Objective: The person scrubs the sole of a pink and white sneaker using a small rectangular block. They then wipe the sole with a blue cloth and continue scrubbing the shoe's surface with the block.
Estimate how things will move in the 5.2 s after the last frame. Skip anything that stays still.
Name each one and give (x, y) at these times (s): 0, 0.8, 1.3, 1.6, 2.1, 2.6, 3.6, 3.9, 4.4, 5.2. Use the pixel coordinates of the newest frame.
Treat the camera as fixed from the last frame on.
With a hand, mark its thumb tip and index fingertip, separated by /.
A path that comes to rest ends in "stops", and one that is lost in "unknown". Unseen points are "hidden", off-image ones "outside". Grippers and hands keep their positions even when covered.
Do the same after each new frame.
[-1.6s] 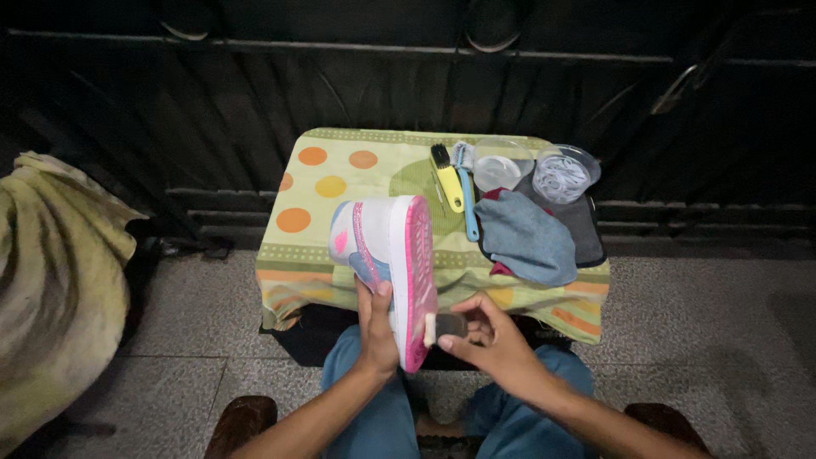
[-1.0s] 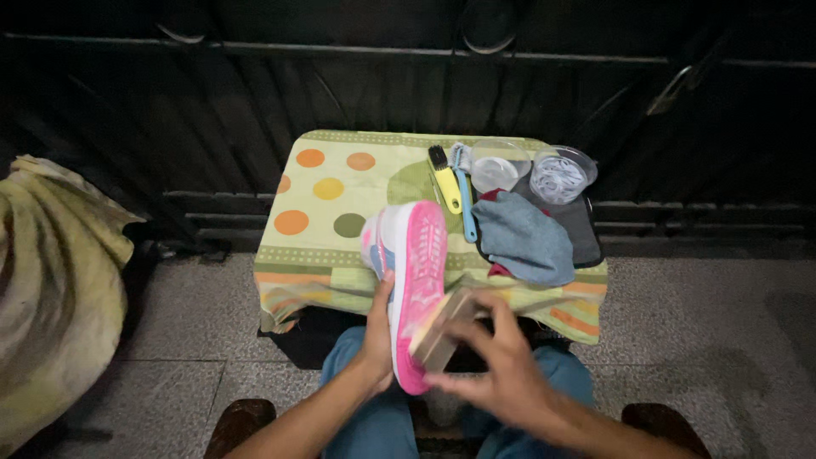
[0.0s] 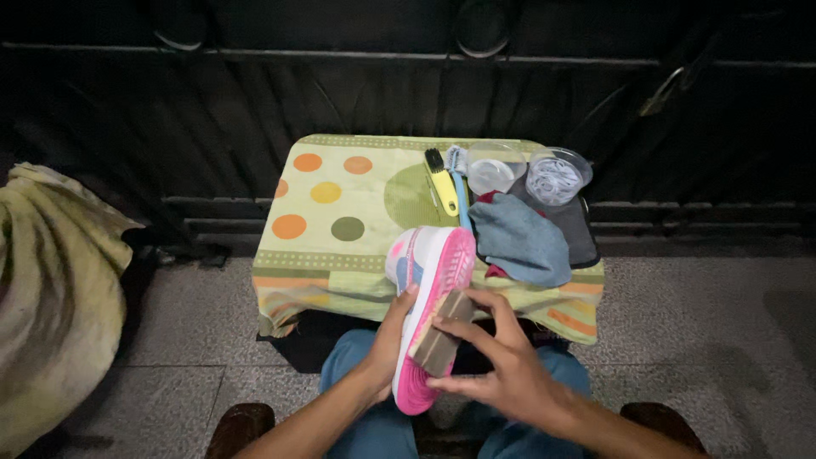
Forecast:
pink and white sneaker: (426, 306) (431, 320) (426, 320) (429, 321) (434, 315) (410, 289) (398, 276) stops
rectangular wooden block brush: (441, 331) (472, 288) (463, 303) (479, 287) (515, 240) (501, 152) (540, 70) (526, 139) (427, 281) (443, 302)
left hand: (415, 288)/(447, 289) (424, 292)/(444, 287) (425, 297)/(434, 284) (429, 297)/(436, 285) (424, 289)/(436, 287) (389, 265)/(427, 276) (372, 255)/(411, 264) (369, 257)/(402, 260) (377, 259)/(421, 257) (377, 269)/(412, 265)
right hand: (433, 384)/(437, 321) (456, 333)/(469, 279) (448, 347)/(455, 293) (459, 332)/(475, 275) (498, 262)/(520, 225) (480, 172)/(495, 141) (510, 109)/(530, 65) (503, 164)/(519, 129) (415, 338)/(423, 276) (432, 344)/(443, 290)

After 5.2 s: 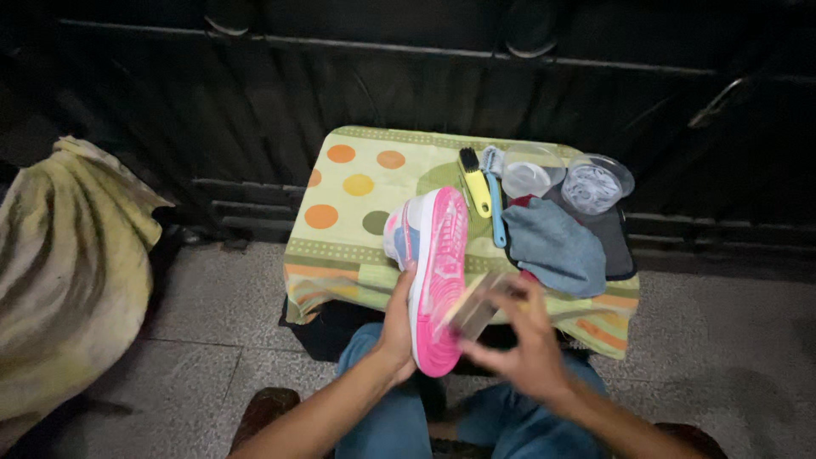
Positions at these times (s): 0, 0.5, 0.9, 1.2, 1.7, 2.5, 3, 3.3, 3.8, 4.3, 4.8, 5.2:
pink and white sneaker: (432, 274) (437, 274) (449, 283) (449, 283) (434, 266) (421, 255) (418, 258) (419, 257) (425, 259) (423, 259) (415, 258) (415, 260)
rectangular wooden block brush: (477, 306) (459, 354) (468, 346) (470, 342) (462, 354) (482, 319) (477, 322) (476, 324) (479, 330) (494, 304) (458, 355) (469, 340)
left hand: (412, 267)/(446, 265) (418, 272)/(439, 265) (432, 281)/(441, 260) (435, 281)/(441, 269) (412, 267)/(429, 258) (398, 257)/(434, 255) (395, 256)/(427, 251) (395, 256)/(429, 252) (403, 263)/(441, 262) (401, 262)/(434, 253) (392, 263)/(427, 253) (392, 268)/(426, 253)
right hand: (463, 347)/(479, 294) (448, 404)/(460, 347) (456, 399)/(470, 341) (461, 393)/(476, 334) (451, 404)/(465, 347) (463, 364)/(483, 313) (462, 371)/(478, 321) (465, 375)/(470, 323) (459, 380)/(475, 324) (474, 344)/(492, 291) (447, 405)/(455, 349) (453, 386)/(470, 334)

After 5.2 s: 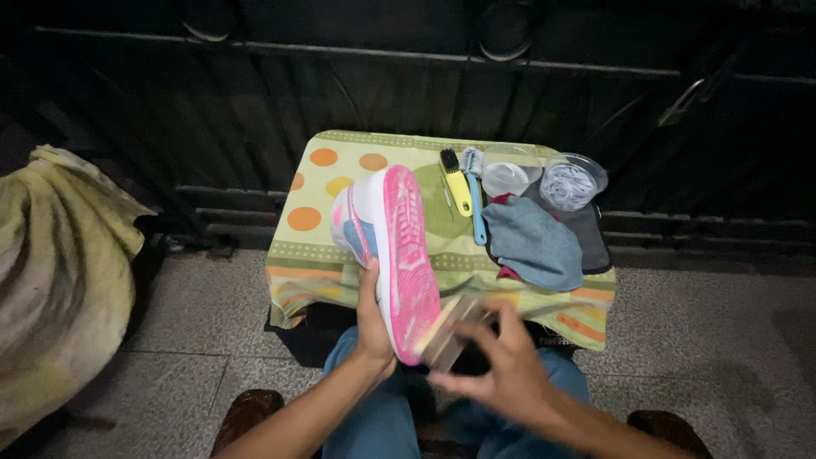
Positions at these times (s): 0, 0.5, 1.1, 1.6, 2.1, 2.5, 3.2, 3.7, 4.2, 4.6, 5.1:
rectangular wooden block brush: (450, 333) (463, 309) (472, 304) (458, 320) (461, 317) (455, 331) (449, 336) (459, 327) (461, 321) (459, 323) (459, 316)
left hand: (372, 264)/(406, 249) (378, 271)/(383, 244) (388, 278)/(385, 248) (398, 283)/(384, 249) (401, 283)/(387, 254) (403, 282)/(381, 254) (405, 285)/(382, 257) (416, 287)/(385, 256) (417, 286)/(388, 256) (415, 284)/(388, 258) (407, 283)/(391, 262)
right hand: (436, 378)/(450, 327) (448, 340)/(467, 292) (456, 319)/(472, 290) (449, 343)/(465, 306) (449, 339)/(468, 303) (439, 358)/(458, 311) (442, 362)/(459, 320) (447, 348)/(462, 315) (451, 339)/(465, 312) (446, 343)/(460, 312) (449, 332)/(466, 301)

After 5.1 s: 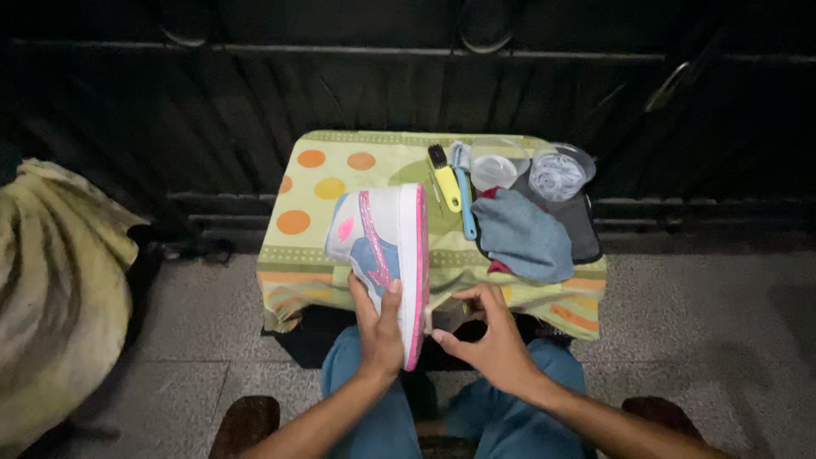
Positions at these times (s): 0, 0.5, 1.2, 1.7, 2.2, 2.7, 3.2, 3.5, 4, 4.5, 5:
pink and white sneaker: (389, 263) (404, 270) (397, 262) (392, 260) (403, 266) (429, 299) (435, 327) (445, 340) (442, 333) (443, 347) (440, 344)
rectangular wooden block brush: (447, 315) (492, 234) (505, 152) (506, 127) (499, 153) (468, 253) (472, 319) (479, 316) (488, 285) (460, 342) (493, 288)
left hand: (393, 285)/(377, 264) (387, 275)/(392, 247) (374, 256)/(404, 250) (366, 251)/(396, 248) (376, 251)/(416, 255) (409, 272)/(452, 290) (414, 297)/(446, 308) (429, 307)/(466, 318) (423, 303)/(461, 325) (430, 318)/(466, 331) (421, 309)/(465, 340)
right hand: (438, 331)/(454, 299) (478, 263)/(501, 218) (503, 175)/(494, 149) (503, 153)/(496, 119) (488, 188)/(497, 141) (460, 303)/(466, 241) (458, 369)/(465, 312) (470, 372)/(467, 313) (470, 327)/(486, 282) (452, 394)/(446, 334) (475, 331)/(485, 277)

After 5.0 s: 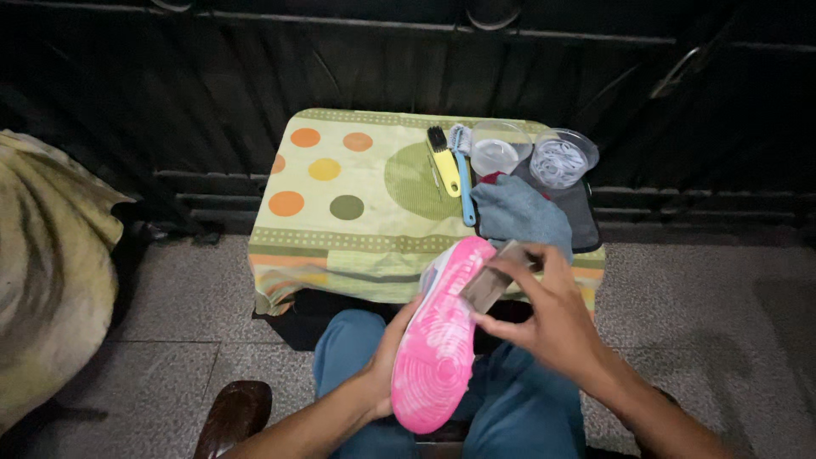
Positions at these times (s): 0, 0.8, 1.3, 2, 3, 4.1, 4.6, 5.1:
rectangular wooden block brush: (495, 277) (459, 324) (496, 268) (494, 270) (501, 262) (502, 263) (467, 313) (503, 264)
left hand: (420, 296)/(463, 328) (437, 299)/(473, 294) (431, 299)/(461, 312) (435, 304)/(469, 327) (435, 305)/(468, 328) (431, 299)/(461, 314) (436, 302)/(464, 296) (434, 300)/(468, 311)
right hand: (475, 320)/(487, 265) (451, 375)/(447, 309) (475, 308)/(492, 253) (477, 311)/(491, 258) (484, 299)/(497, 245) (480, 308)/(497, 250) (458, 363)/(458, 299) (481, 306)/(500, 250)

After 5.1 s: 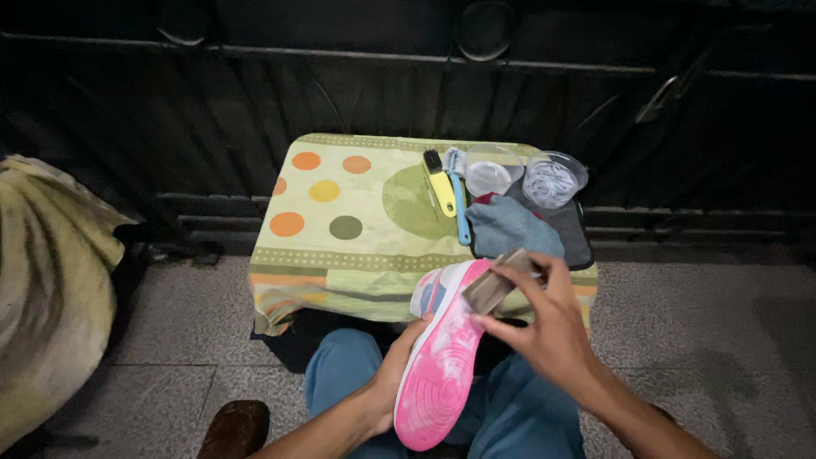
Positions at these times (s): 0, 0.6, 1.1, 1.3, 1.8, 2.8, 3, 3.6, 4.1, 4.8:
pink and white sneaker: (440, 349) (442, 355) (440, 357) (444, 358) (437, 352) (438, 343) (439, 346) (448, 336) (430, 340) (426, 337)
rectangular wooden block brush: (497, 282) (484, 299) (467, 329) (507, 273) (497, 282) (506, 272) (516, 259) (513, 271) (502, 275) (483, 295)
left hand: (431, 318)/(465, 329) (436, 324)/(473, 345) (440, 329)/(471, 328) (438, 327)/(469, 347) (433, 325)/(460, 344) (427, 314)/(457, 343) (426, 316)/(451, 338) (434, 307)/(467, 320) (415, 311)/(452, 338) (410, 313)/(447, 333)
right hand: (477, 323)/(494, 268) (469, 344)/(483, 292) (454, 384)/(456, 318) (488, 309)/(504, 256) (483, 320)/(492, 263) (491, 300)/(508, 253) (499, 286)/(521, 243) (500, 304)/(519, 252) (485, 312)/(500, 260) (474, 341)/(480, 282)

